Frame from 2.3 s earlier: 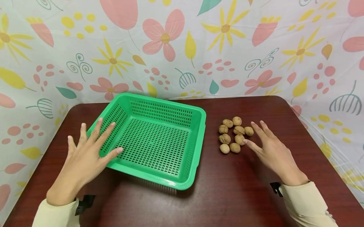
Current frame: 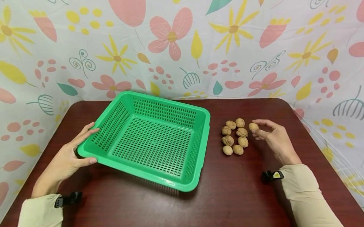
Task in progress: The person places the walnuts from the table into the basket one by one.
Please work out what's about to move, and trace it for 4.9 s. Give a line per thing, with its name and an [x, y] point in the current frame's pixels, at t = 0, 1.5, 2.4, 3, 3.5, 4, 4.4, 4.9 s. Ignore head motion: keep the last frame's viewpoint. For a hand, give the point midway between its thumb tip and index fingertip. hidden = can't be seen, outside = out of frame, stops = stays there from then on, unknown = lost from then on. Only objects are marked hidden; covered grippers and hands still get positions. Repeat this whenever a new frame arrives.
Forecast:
brown walnut: [254, 127] [134, 106] [124, 128] [114, 148] stops
right hand: [258, 126] [138, 105] [128, 127] [131, 131] [137, 122] [176, 111] [218, 115] [246, 120]

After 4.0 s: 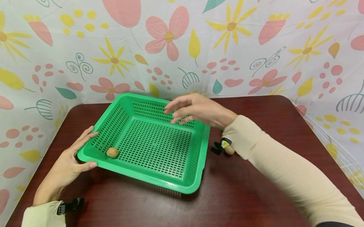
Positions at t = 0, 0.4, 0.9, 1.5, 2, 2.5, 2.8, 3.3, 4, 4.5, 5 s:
brown walnut: [243, 131] [243, 131] [243, 131] [243, 131] [244, 132] [245, 131] [246, 131] [249, 128] [239, 118] [207, 110] [157, 111]
right hand: [175, 112] [218, 114] [247, 119] [251, 124] [250, 130] [250, 132] [251, 132] [254, 127] [243, 117] [211, 109] [161, 110]

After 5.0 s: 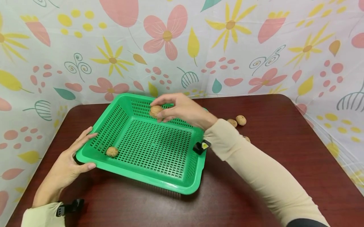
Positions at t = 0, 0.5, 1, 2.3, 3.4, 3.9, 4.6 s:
brown walnut: [156, 111] [128, 114] [129, 125] [123, 135] stops
right hand: [160, 110] [133, 113] [132, 123] [135, 124] [248, 130] [252, 140] [251, 142]

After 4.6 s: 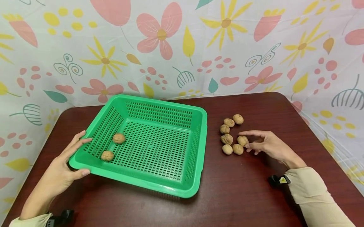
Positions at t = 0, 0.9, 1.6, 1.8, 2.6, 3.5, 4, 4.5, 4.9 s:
brown walnut: [242, 141] [244, 140] [242, 128] [240, 125] [212, 112] [133, 111] [131, 128] [135, 143] [133, 147]
right hand: [249, 141] [249, 140] [249, 126] [246, 123] [218, 112] [139, 109] [136, 127] [139, 141] [138, 138]

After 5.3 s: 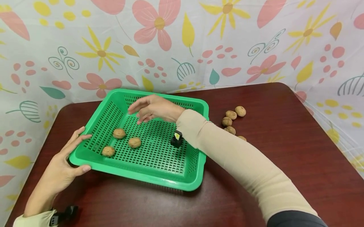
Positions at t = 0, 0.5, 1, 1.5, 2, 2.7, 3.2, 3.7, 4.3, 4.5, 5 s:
brown walnut: [241, 111] [241, 111] [241, 111] [241, 111] [239, 111] [242, 104] [224, 87] [177, 82] [136, 94] [129, 100] [128, 112]
right hand: [139, 113] [186, 90] [239, 95] [248, 106] [245, 109] [246, 101] [229, 85] [182, 80] [143, 91] [136, 98] [136, 110]

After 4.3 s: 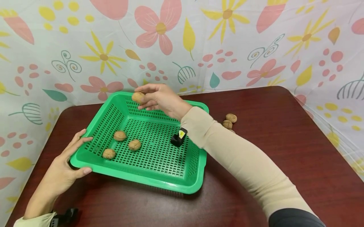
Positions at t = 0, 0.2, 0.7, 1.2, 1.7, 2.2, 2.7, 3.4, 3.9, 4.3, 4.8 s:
brown walnut: [138, 98] [131, 103] [130, 115] [130, 120] [129, 123] [132, 127] stops
right hand: [144, 94] [138, 100] [137, 113] [138, 116] [139, 119] [140, 122] [141, 118] [173, 101] [227, 120] [245, 132] [248, 140]

